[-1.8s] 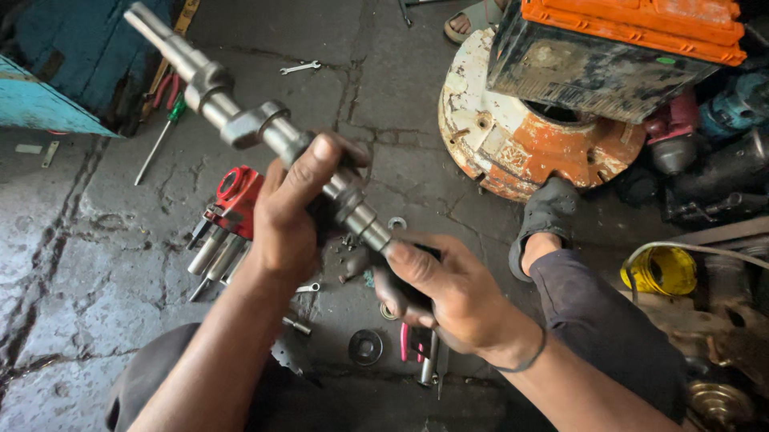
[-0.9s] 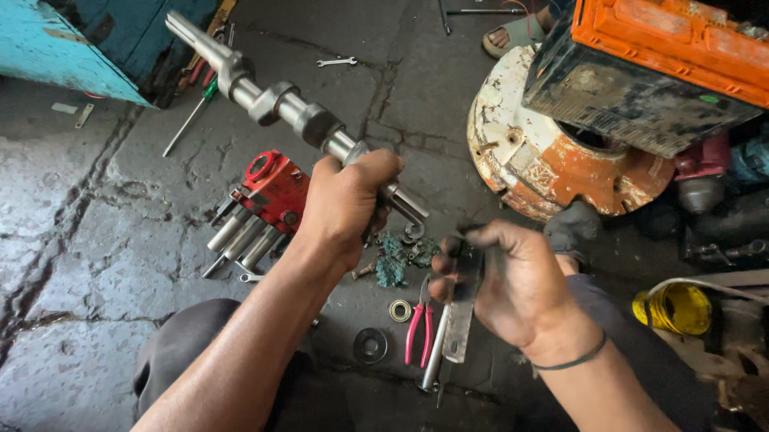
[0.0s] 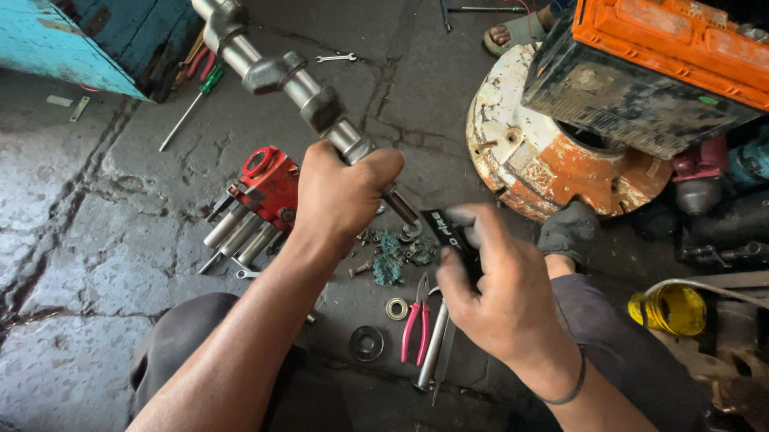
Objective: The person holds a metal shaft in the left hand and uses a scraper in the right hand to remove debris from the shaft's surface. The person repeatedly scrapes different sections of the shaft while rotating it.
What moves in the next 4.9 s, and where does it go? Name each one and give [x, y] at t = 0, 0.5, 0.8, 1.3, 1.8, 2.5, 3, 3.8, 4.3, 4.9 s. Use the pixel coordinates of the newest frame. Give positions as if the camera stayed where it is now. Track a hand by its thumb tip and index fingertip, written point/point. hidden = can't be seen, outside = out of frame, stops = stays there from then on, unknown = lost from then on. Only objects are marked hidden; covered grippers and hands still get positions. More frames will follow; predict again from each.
steel camshaft: [306, 90] [309, 89] [322, 93] [305, 91] [318, 99] [305, 97] [307, 94] [300, 97] stops
right hand: [445, 249]/[452, 218] [437, 252]/[445, 222] [437, 250]/[455, 231] [442, 249]/[459, 233] [440, 243]/[454, 227] stops

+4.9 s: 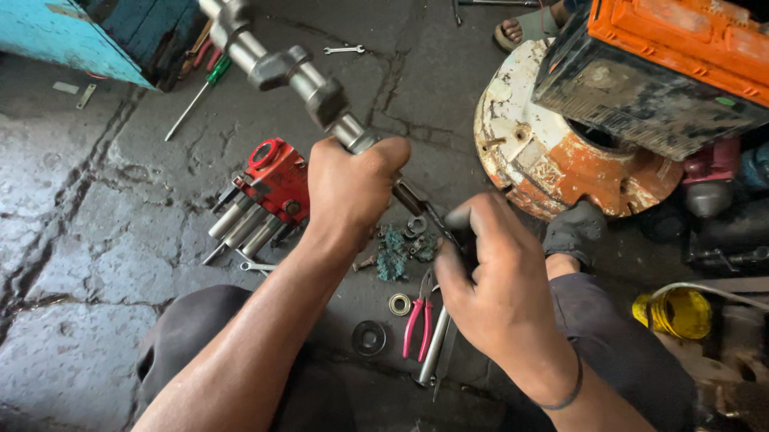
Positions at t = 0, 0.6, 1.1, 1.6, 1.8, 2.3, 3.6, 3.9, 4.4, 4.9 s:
flat black metal scraper blade: [457, 244] [454, 243] [454, 237] [461, 242] [455, 242] [451, 236] [454, 250] [454, 251] [469, 263] [453, 249]
right hand: [443, 239]/[459, 225] [442, 238]/[456, 223] [443, 241]/[458, 224] [441, 235]/[457, 220] [440, 240]/[456, 225] [439, 238]/[455, 220] [443, 245]/[450, 225] [441, 244]/[448, 225] [448, 252]/[449, 235] [436, 243]/[440, 225]

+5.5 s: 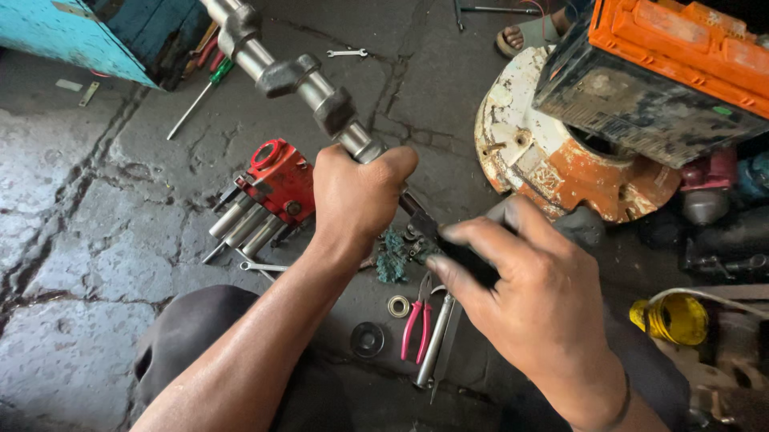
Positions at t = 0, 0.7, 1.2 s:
flat black metal scraper blade: [464, 257] [470, 255] [461, 239]
right hand: [433, 262]/[449, 231] [433, 260]/[450, 235] [452, 245]/[452, 250]

